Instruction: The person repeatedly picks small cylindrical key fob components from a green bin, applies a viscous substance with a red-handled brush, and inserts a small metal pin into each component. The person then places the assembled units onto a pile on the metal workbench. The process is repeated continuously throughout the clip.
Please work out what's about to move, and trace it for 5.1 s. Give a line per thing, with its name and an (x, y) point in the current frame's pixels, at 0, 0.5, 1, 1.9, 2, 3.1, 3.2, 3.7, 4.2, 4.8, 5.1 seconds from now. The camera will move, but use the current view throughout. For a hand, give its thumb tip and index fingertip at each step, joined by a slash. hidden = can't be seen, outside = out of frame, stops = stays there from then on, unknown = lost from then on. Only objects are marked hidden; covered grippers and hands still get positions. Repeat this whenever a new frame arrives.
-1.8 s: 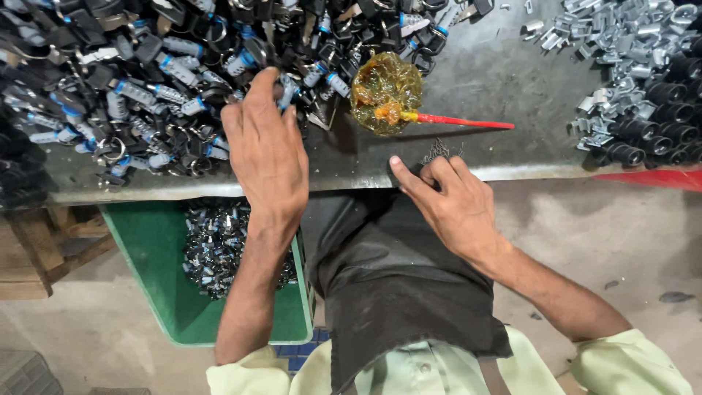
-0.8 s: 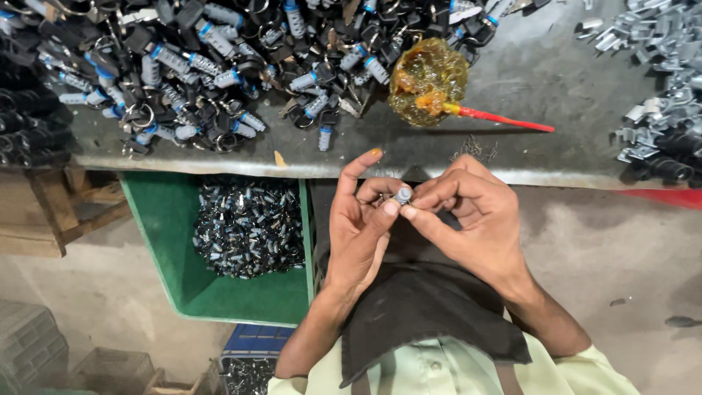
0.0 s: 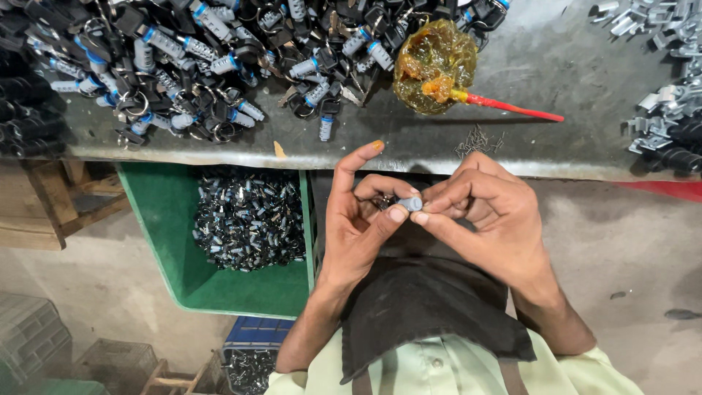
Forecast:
grey lock cylinder with keys: (409, 204) (393, 276) (371, 299) (369, 260) (383, 215) (385, 199) (318, 223) hidden hidden hidden hidden
grey lock cylinder with keys: (326, 125) (326, 125) (326, 125) (326, 125) (326, 125) (326, 125) (326, 125) (326, 125) (285, 163) (415, 198) (420, 197)
left hand: (405, 211)/(377, 148) (379, 269)/(428, 202) (366, 294)/(422, 213) (370, 252)/(371, 180) (376, 223)/(355, 174) (362, 211)/(351, 181) (318, 217)/(302, 188) (320, 141)/(296, 137) (279, 152)/(287, 150) (407, 201)/(417, 190) (411, 208)/(417, 196)
right hand: (423, 219)/(435, 209) (433, 221)/(429, 180) (421, 227)/(414, 211) (430, 230)/(413, 188) (461, 257)/(414, 199) (438, 224)/(409, 161) (467, 204)/(447, 152) (446, 188)/(449, 154) (440, 187)/(446, 151) (437, 206)/(446, 196) (429, 208)/(441, 202)

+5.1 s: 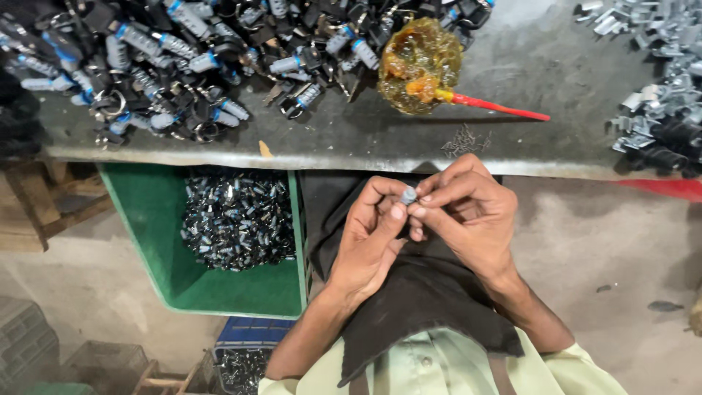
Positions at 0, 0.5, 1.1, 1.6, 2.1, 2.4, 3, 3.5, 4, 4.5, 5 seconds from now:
grey lock cylinder with keys: (408, 196) (404, 220) (378, 206) (375, 193) (377, 192) hidden hidden hidden hidden hidden hidden
grey lock cylinder with keys: (307, 95) (307, 95) (307, 95) (307, 95) (307, 95) (307, 95) (286, 108) (375, 195) (388, 202) (385, 204) (282, 204)
left hand: (399, 207)/(405, 196) (384, 217)/(403, 209) (361, 212)/(373, 210) (364, 209)/(363, 197) (370, 211)/(368, 200) (287, 230)/(287, 217) (285, 120)/(277, 104) (366, 200)/(383, 185) (375, 207)/(393, 194) (371, 209)/(392, 195) (282, 219)/(294, 198)
right hand: (417, 207)/(429, 201) (419, 229)/(427, 191) (412, 226)/(392, 200) (421, 226)/(395, 193) (414, 224)/(391, 189) (412, 220)/(400, 189) (437, 182)/(430, 158) (410, 209)/(418, 198) (400, 213)/(405, 203) (400, 216)/(406, 207) (349, 215)/(354, 147)

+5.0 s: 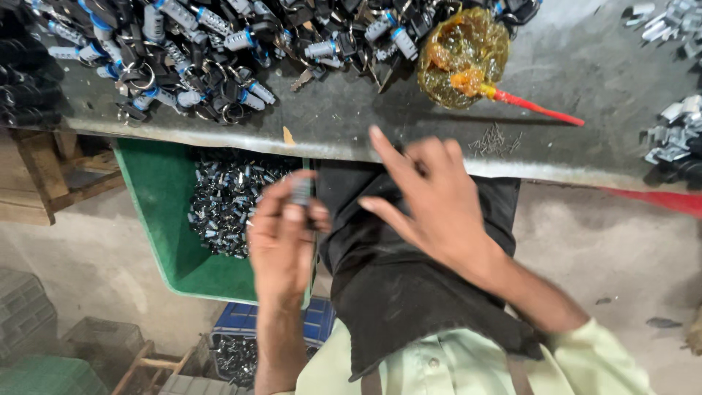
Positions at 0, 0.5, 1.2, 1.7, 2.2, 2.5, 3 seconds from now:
grey lock cylinder with keys: (301, 192) (305, 183) (361, 176) hidden hidden hidden hidden
grey lock cylinder with keys: (321, 49) (321, 49) (321, 49) (321, 49) (292, 104) (359, 178) (428, 189)
left hand: (300, 208)/(312, 187) (302, 195)/(301, 181) (358, 193)/(353, 178) (295, 208)/(292, 197) (298, 113)/(281, 101) (341, 180)/(358, 181) (419, 202)/(428, 181)
right hand: (367, 209)/(379, 140) (354, 184)/(336, 135) (408, 207)/(376, 167) (419, 214)/(396, 184) (464, 190)/(469, 161) (476, 182)/(459, 162) (464, 197)/(470, 186)

